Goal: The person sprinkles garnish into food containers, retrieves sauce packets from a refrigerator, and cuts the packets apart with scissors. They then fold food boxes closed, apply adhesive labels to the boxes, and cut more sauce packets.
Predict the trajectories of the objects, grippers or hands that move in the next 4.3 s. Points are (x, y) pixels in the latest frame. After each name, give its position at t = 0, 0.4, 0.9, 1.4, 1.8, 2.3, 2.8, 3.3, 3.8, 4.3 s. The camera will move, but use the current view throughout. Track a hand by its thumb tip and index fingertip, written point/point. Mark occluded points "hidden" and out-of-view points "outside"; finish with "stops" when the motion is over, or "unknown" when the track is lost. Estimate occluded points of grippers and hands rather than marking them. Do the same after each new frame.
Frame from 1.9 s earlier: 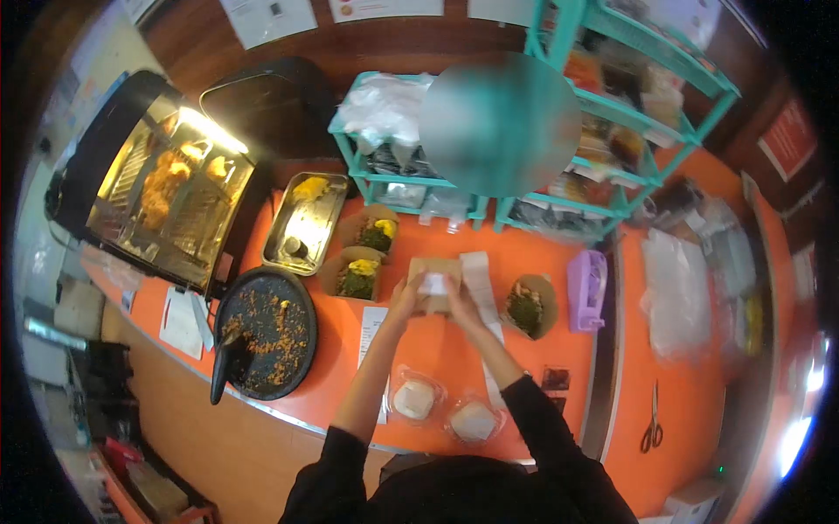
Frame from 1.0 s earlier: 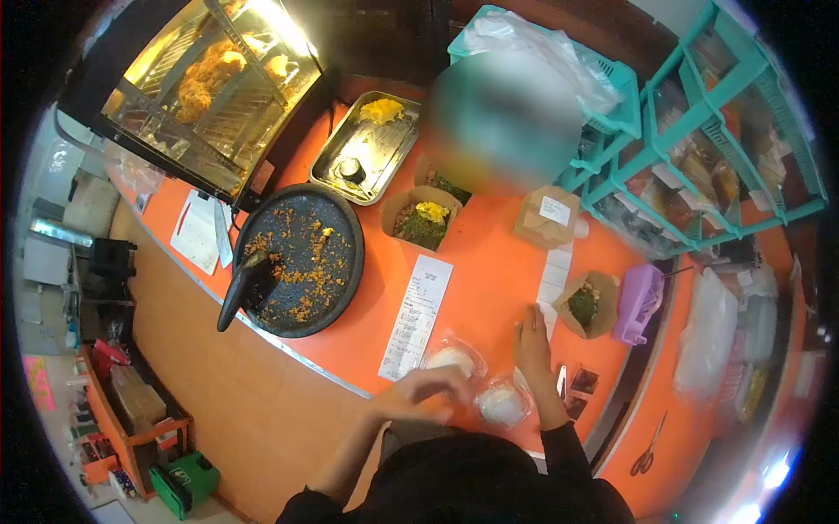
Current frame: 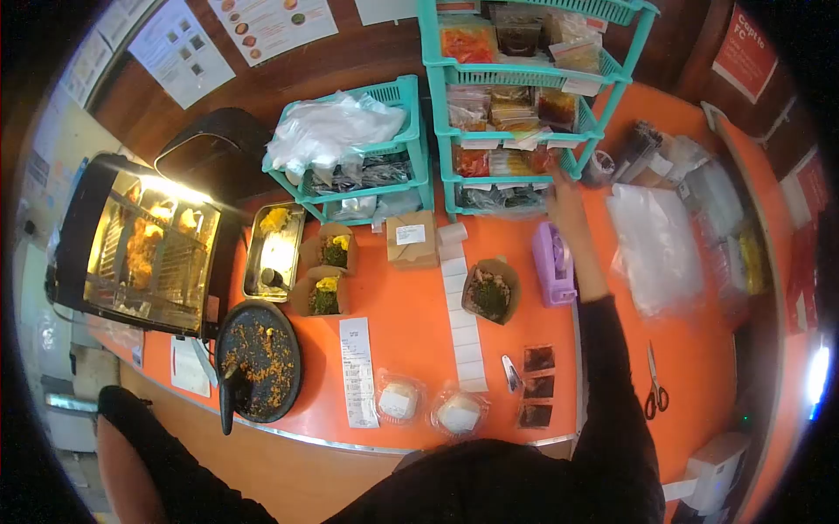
brown paper food box: (323, 292) (323, 292) (323, 292) (323, 292) (320, 301) (392, 328) (395, 327) (395, 327) (395, 327) (391, 312)
orange sauce packet: hidden hidden hidden hidden (541, 183) (396, 320) stops
orange sauce packet: hidden hidden hidden hidden (536, 184) (388, 317) (354, 263) (333, 253) stops
left hand: (329, 510)/(345, 497) (333, 433)/(342, 427) (166, 407)/(186, 405) (317, 307)/(327, 314) (327, 318)/(341, 313) (396, 350)/(418, 355) (373, 373)/(355, 356) (381, 361)/(360, 327) (412, 374)/(381, 355) (388, 352)/(380, 317)
right hand: (552, 186)/(549, 170) (546, 161)/(545, 153) (545, 162)/(547, 156) (553, 163)/(550, 154) (534, 191)/(528, 178) (387, 305)/(387, 304) (349, 256)/(355, 255) (372, 260)/(374, 254) (423, 335)/(401, 285) (405, 350)/(394, 313)

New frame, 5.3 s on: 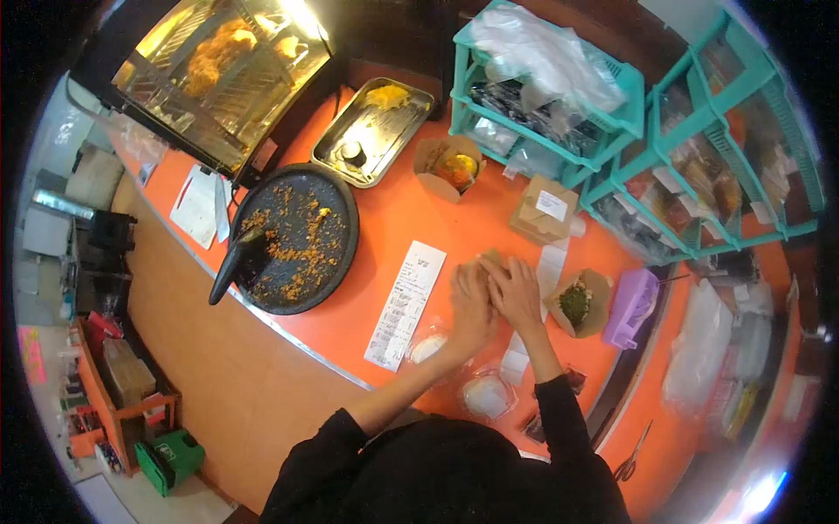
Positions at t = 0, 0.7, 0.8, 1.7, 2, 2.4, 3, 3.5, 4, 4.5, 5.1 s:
brown paper food box: (490, 278) (497, 288) (498, 288) (501, 294) (507, 277) (507, 277) (497, 283) stops
brown paper food box: (448, 166) (448, 166) (448, 166) (448, 166) (448, 166) (448, 166) (449, 164) (442, 184) (440, 174) (445, 182) (443, 184)
left hand: (487, 300)/(480, 265) (496, 296)/(494, 291) (496, 292)/(492, 289) (484, 309)/(487, 285) (500, 285)/(502, 276) (503, 286)/(501, 284) (472, 202)/(453, 181) (423, 207)/(412, 184) (429, 188)/(427, 167) (437, 200)/(432, 167) (423, 192)/(417, 163)
right hand: (493, 282)/(493, 266) (504, 293)/(508, 294) (502, 291)/(507, 293) (510, 293)/(512, 284) (510, 279)/(514, 282) (511, 280)/(511, 283) (489, 232)/(497, 235) (463, 208)/(477, 164) (442, 200)/(444, 171) (447, 214)/(445, 178) (460, 181)/(464, 160)

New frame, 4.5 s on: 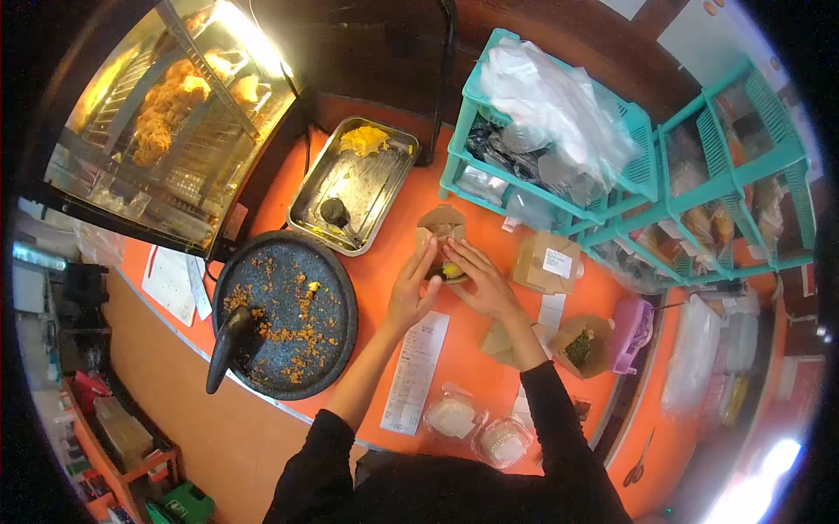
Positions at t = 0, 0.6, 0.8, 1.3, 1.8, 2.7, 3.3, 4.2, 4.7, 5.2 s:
brown paper food box: (443, 245) (441, 246) (441, 249) (439, 244) (440, 253) (437, 273) (435, 280) (456, 250) stops
left hand: (442, 275)/(435, 240) (424, 264)/(415, 233) (425, 266)/(422, 228) (441, 283)/(435, 250) (436, 267)/(417, 239) (431, 276)/(427, 275) (460, 306)/(447, 295) (460, 261)/(455, 263) (462, 266)/(457, 262) (458, 283)/(451, 275)
right hand: (452, 284)/(448, 248) (465, 251)/(467, 225) (459, 246)/(454, 231) (448, 274)/(449, 248) (451, 265)/(446, 232) (441, 272)/(445, 266) (442, 282)/(441, 276) (465, 250)/(467, 251) (463, 253)/(467, 258) (526, 441)/(527, 435)

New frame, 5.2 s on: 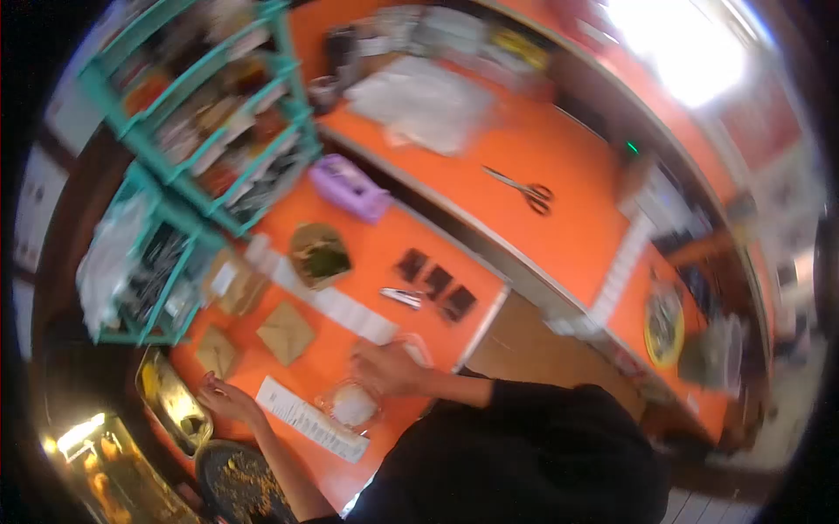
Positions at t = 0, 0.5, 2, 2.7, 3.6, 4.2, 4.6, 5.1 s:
white adhesive label: hidden hidden (591, 406) (643, 388) (314, 271) (284, 286) (210, 345) (216, 349)
white adhesive label: hidden hidden hidden (608, 408) (301, 356) (285, 334) stops
long strip of printed labels: (621, 271) (620, 292) (654, 340) (646, 333) (601, 298) stops
left hand: (210, 377)/(211, 376) (526, 346)/(524, 329) (580, 415)/(589, 399) (597, 419)/(605, 405) (292, 387)/(282, 379) (272, 342)/(256, 337) (228, 377)/(207, 379) (234, 368)/(201, 353)
right hand: (365, 364)/(365, 357) (552, 349)/(555, 339) (599, 418)/(607, 412) (619, 414)/(642, 402) (310, 353)/(329, 292) (288, 321)/(275, 294) (209, 351)/(200, 337) (218, 348)/(195, 323)

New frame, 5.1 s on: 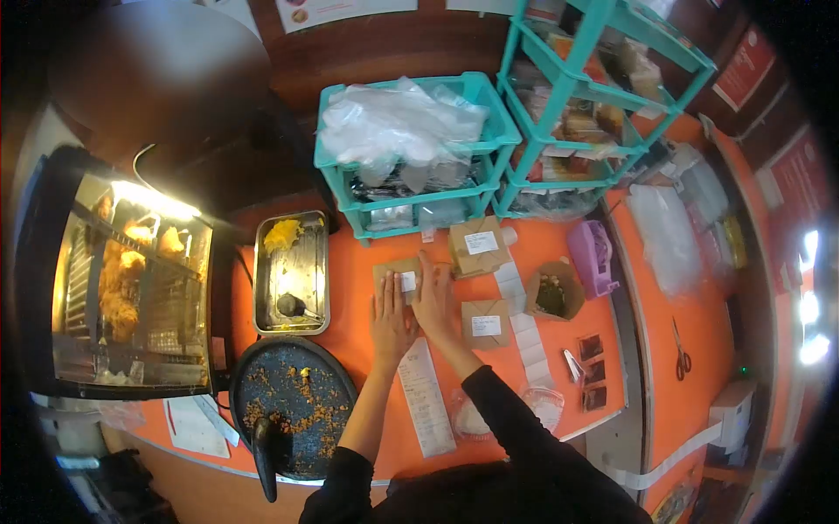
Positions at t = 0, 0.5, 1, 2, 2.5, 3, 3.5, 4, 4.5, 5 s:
piece of clear tape: hidden hidden (623, 309) (485, 322) (483, 325) hidden hidden hidden hidden hidden
piece of clear tape: hidden hidden hidden hidden hidden hidden hidden (618, 294) (624, 317) (610, 318)
left hand: (414, 313)/(400, 276) (468, 323)/(469, 295) (606, 288)/(608, 293) (447, 327)/(447, 330) (451, 330)/(452, 330) (470, 330)/(460, 327) (526, 318)/(512, 313) (600, 286)/(606, 288) (611, 294)/(605, 295) (583, 305)/(583, 300)
right hand: (417, 285)/(424, 251) (619, 292)/(628, 285) (640, 317)/(636, 319) (510, 322)/(513, 309) (515, 325)/(519, 310) (509, 341)/(512, 320) (579, 325)/(577, 322) (623, 303)/(619, 310) (638, 338)/(634, 338) (624, 332)/(624, 333)

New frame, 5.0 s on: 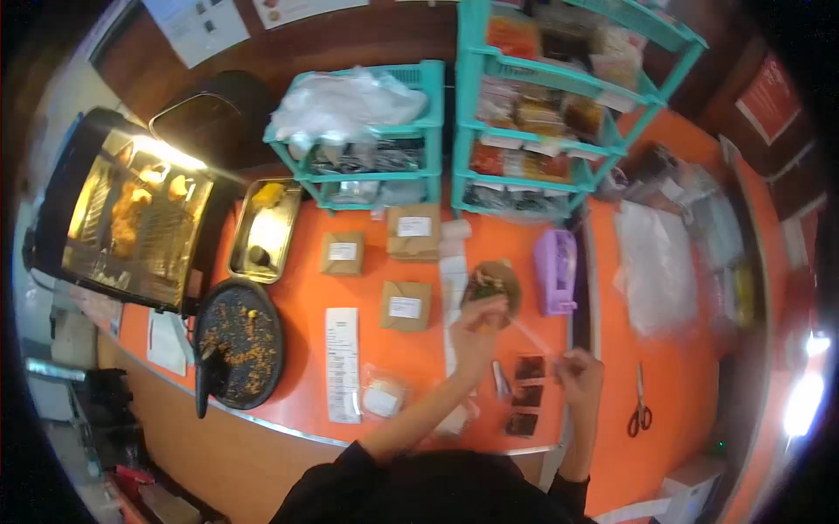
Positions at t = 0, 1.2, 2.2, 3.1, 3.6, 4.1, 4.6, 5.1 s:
brown paper food box: (405, 305) (398, 305) (348, 230) stops
open paper box of meat and greens: (492, 288) (492, 288) (492, 292) (407, 318) stops
black-handled scissors: (640, 405) (640, 405) (640, 405) (641, 400) (640, 400) (605, 441) (610, 440) (602, 449)
strip of dark sauce packets: (527, 396) (527, 396) (527, 396) (527, 396) (545, 400) (563, 402) (590, 423) (589, 435)
left hand: (497, 311)/(498, 307) (336, 268)/(324, 252) (459, 297)/(456, 294) (515, 383)/(498, 359) (552, 385)/(549, 373) (572, 412)/(579, 396) (588, 442)/(610, 421) (592, 455)/(612, 424)
right hand: (548, 357)/(551, 360) (370, 311)/(374, 263) (511, 299)/(522, 302) (639, 420)/(649, 413) (639, 419)/(646, 415) (613, 458)/(615, 454) (619, 468)/(626, 454) (612, 476)/(618, 465)

